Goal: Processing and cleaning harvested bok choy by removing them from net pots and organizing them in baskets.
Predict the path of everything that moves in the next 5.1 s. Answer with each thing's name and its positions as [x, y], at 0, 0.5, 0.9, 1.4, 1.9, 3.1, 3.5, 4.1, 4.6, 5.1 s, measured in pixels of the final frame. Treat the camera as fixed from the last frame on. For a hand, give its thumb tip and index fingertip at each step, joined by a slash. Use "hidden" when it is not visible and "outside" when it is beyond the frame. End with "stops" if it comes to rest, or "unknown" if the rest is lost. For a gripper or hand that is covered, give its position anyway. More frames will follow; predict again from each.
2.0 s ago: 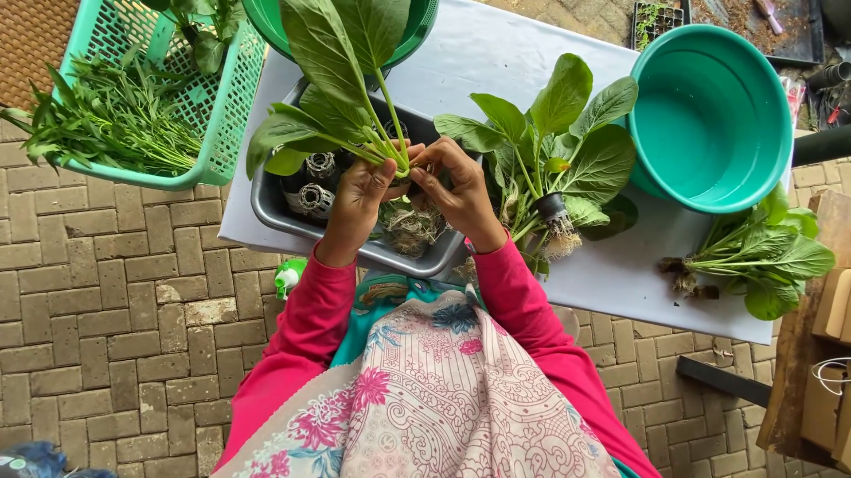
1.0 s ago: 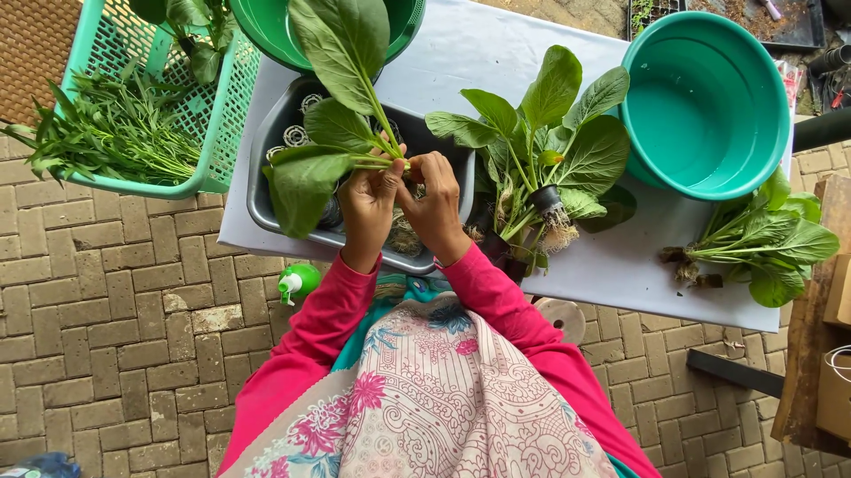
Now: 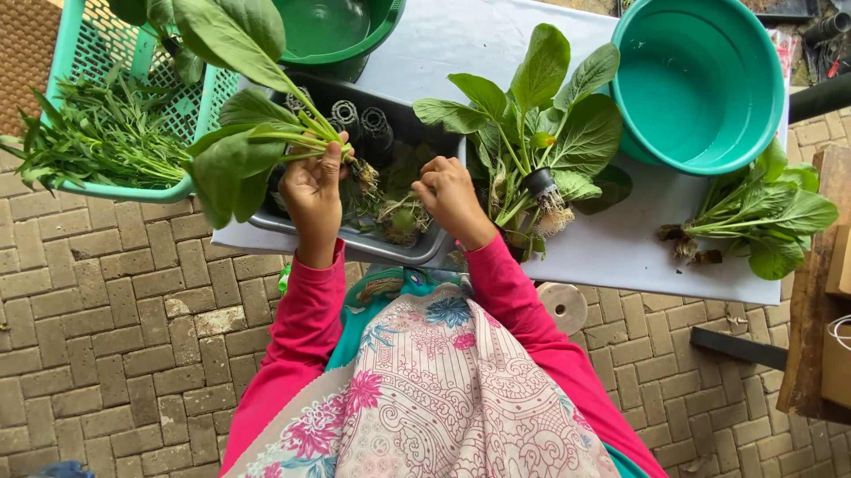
bok choy plant with bare roots: [266, 119] [276, 106] [330, 146] [626, 191] [740, 216] [658, 221] stops
large-leaved bok choy plant: [519, 113] [519, 113] [519, 113] [519, 113] [519, 113] [473, 93] [441, 109] [211, 169] [59, 202] [90, 189]
black plastic net pot: [541, 185] [541, 185] [541, 185] [541, 185] [541, 185] [498, 150] [452, 216] [342, 192] [206, 211] [234, 193]
left hand: [336, 148]/[335, 136] [325, 153]/[324, 128] [308, 157]/[293, 127] [539, 220]/[552, 202] [508, 207]/[501, 201] [428, 198]/[429, 197] [403, 202]/[453, 159] [340, 205]/[301, 151] [203, 215]/[161, 178] [224, 200]/[190, 166]
right hand: [415, 188]/[420, 184] [380, 196]/[368, 186] [405, 209]/[407, 204] [540, 257]/[580, 178] [685, 217]/[686, 217] [505, 157]/[492, 148] [457, 239]/[461, 188] [376, 202]/[376, 165] [270, 201]/[251, 188] [300, 180]/[290, 182]

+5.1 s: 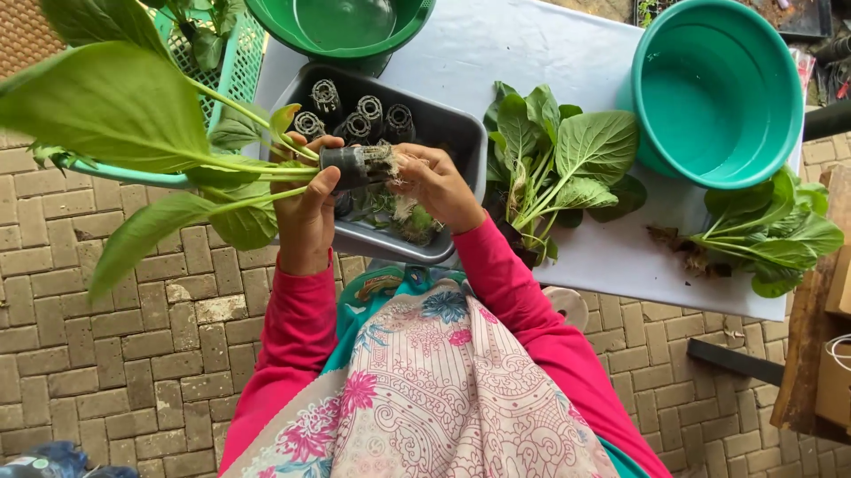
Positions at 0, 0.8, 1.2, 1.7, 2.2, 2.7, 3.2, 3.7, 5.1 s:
large-leaved bok choy plant: [186, 153] [166, 157] [186, 155] [236, 158] [208, 150] [243, 155] [323, 152] [382, 171] [515, 177]
black plastic net pot: [348, 166] [318, 153] [338, 155] [366, 158] [438, 132] [435, 129] hidden hidden hidden
left hand: [338, 172]/[304, 136] [309, 156]/[264, 128] [336, 166]/[287, 130] [362, 170]/[324, 134] [331, 152]/[293, 129] [357, 169]/[320, 129] [395, 184]/[364, 132] [420, 186]/[399, 141] [462, 190]/[473, 151]
right hand: [400, 159]/[388, 161] [405, 224]/[406, 211] [432, 177]/[427, 165] [404, 179]/[395, 151] [450, 141]/[460, 134] [429, 126]/[436, 109] [393, 180]/[389, 163] [391, 185]/[404, 161] [508, 188]/[517, 128]

